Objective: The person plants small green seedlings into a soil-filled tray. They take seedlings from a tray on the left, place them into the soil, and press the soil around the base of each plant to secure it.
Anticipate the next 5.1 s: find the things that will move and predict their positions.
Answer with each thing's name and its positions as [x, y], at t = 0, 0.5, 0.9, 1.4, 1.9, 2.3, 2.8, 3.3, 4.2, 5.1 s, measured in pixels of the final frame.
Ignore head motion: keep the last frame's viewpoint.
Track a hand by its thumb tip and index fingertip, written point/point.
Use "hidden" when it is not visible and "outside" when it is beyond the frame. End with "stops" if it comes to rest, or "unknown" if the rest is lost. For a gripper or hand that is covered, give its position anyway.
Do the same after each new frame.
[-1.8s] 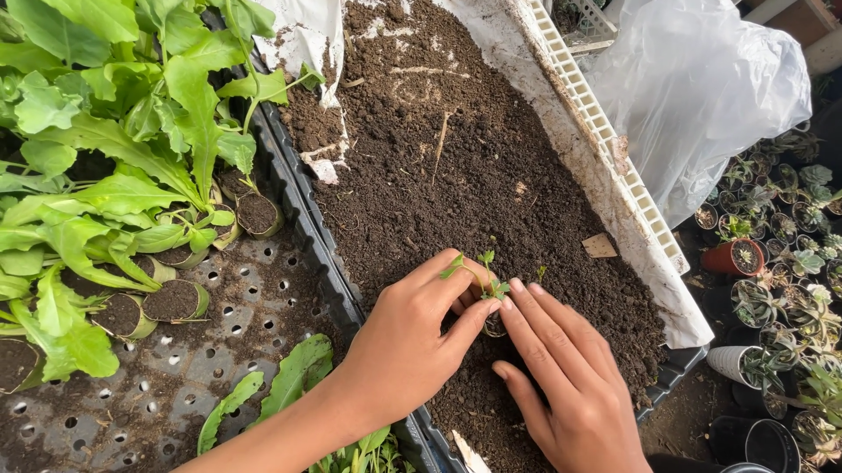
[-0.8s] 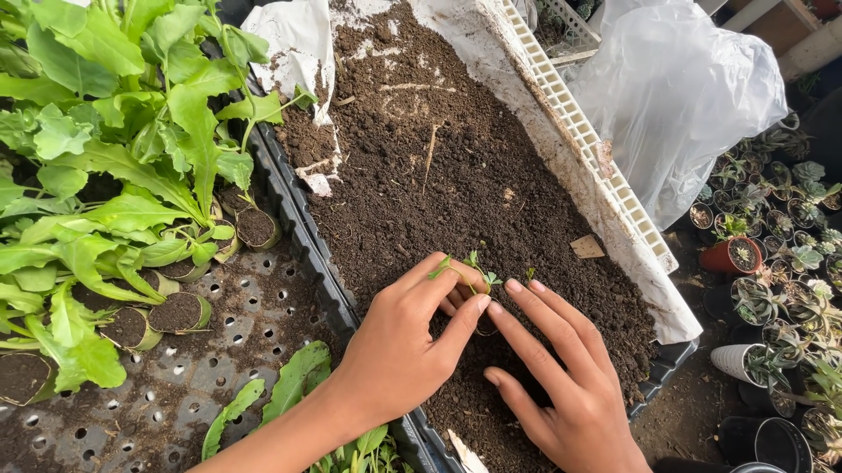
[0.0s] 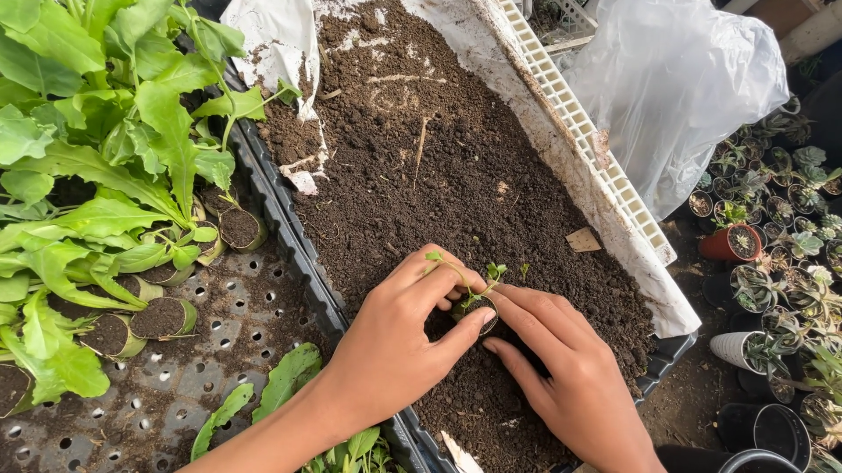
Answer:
left hand: [486, 313]/[483, 295] [473, 298]/[474, 306] [472, 299]/[470, 302] [469, 294]/[467, 299] [465, 292]/[468, 295] stops
right hand: [489, 345]/[487, 299] [513, 327]/[499, 304] [498, 362]/[494, 309] [463, 390]/[473, 306] [457, 375]/[477, 300] [474, 377]/[474, 316] [486, 348]/[482, 296] [515, 319]/[496, 299] [462, 391]/[476, 297] [473, 377]/[470, 322]

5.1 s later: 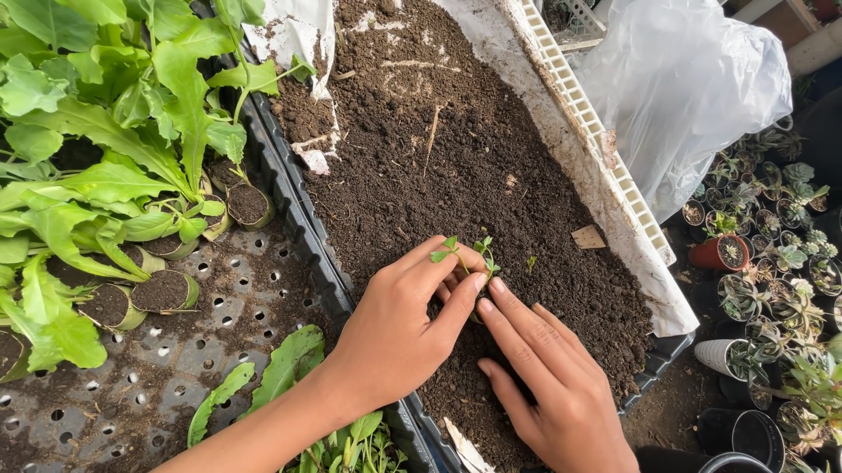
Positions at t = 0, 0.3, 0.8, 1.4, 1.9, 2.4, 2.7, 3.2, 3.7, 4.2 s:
right hand: [483, 364]/[483, 308] [497, 343]/[503, 279] [523, 304]/[510, 284] [490, 356]/[492, 292] [490, 369]/[497, 304] [480, 360]/[483, 313] [478, 363]/[501, 291] [501, 343]/[504, 286] [525, 313]/[515, 294] [510, 340]/[510, 287]

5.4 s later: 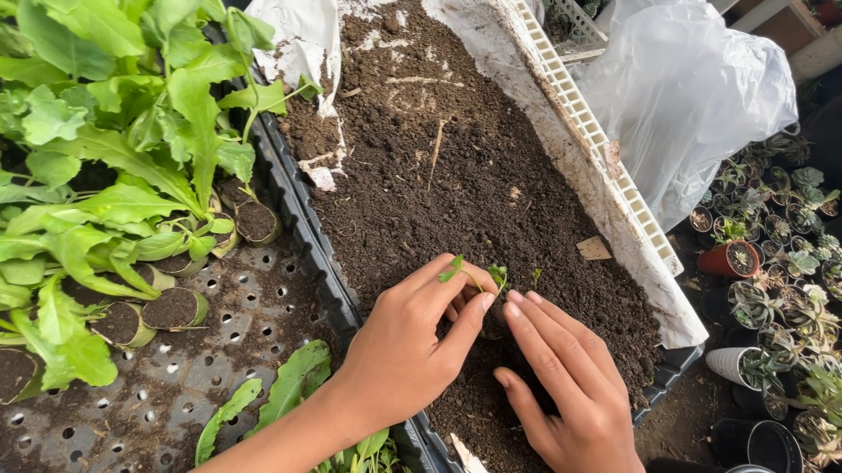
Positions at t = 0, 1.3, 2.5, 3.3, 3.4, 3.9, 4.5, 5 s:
small rolled-leaf pot with seedling: [495, 319] [489, 321] [476, 296] [281, 251] [279, 256] [277, 259] [263, 256] [260, 253]
left hand: [486, 294]/[490, 302] [481, 296]/[489, 299] [369, 327]/[397, 317] [175, 351]/[191, 293] [171, 352]/[187, 293] [168, 355]/[197, 306] [210, 368]/[231, 336] [211, 366]/[237, 336]
right hand: [499, 369]/[506, 312] [480, 385]/[494, 322] [471, 340]/[476, 289] [236, 293]/[228, 248] [234, 296]/[227, 252] [244, 299]/[231, 250] [223, 292]/[224, 251] [229, 289]/[208, 237]

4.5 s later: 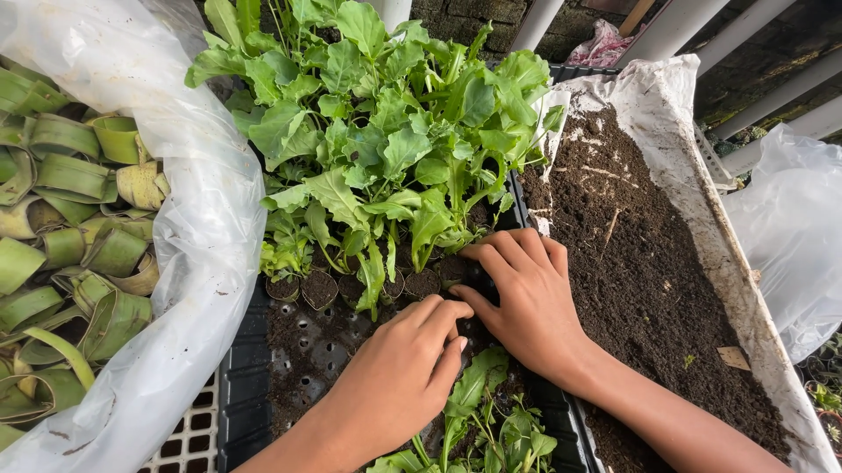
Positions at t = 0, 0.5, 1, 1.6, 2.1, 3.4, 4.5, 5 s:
empty green rolled-leaf pot: hidden hidden hidden hidden hidden hidden [337, 348] [600, 337]
left hand: [460, 338]/[467, 321] [455, 337]/[462, 322] [452, 335]/[460, 324] [399, 364]/[419, 337] [345, 376]/[374, 337] outside [320, 395]/[325, 389] [583, 351]/[583, 357]
right hand: [454, 286]/[464, 256] [459, 286]/[460, 243] [458, 288]/[459, 218] [477, 269]/[462, 209] [481, 275]/[460, 236] outside [378, 355]/[372, 352] [625, 371]/[605, 344]

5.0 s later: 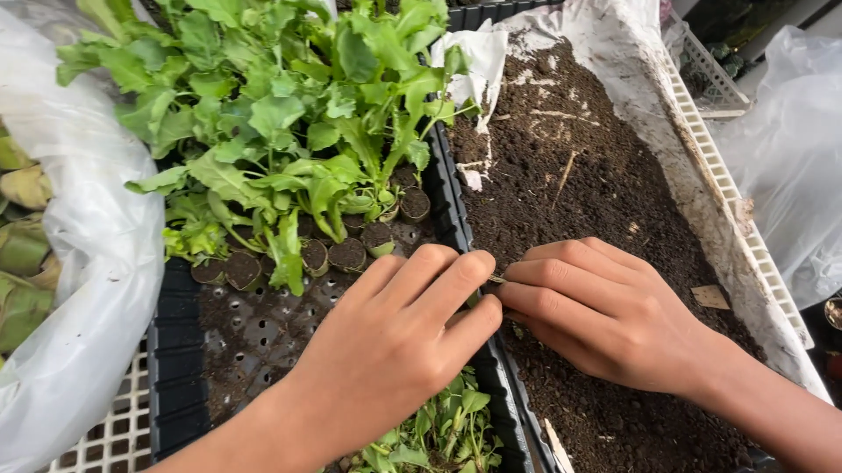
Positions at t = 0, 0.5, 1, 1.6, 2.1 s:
empty green rolled-leaf pot: [489, 284] [640, 321] [627, 319] [609, 331] [592, 342]
left hand: [472, 300]/[475, 307] [612, 328]/[596, 345] [607, 330]/[590, 347] [496, 357]/[510, 361] [357, 398]/[394, 370]
right hand: [521, 317]/[506, 291] [656, 345]/[647, 334] [641, 346]/[627, 334] [571, 361]/[564, 348] [436, 398]/[414, 400]

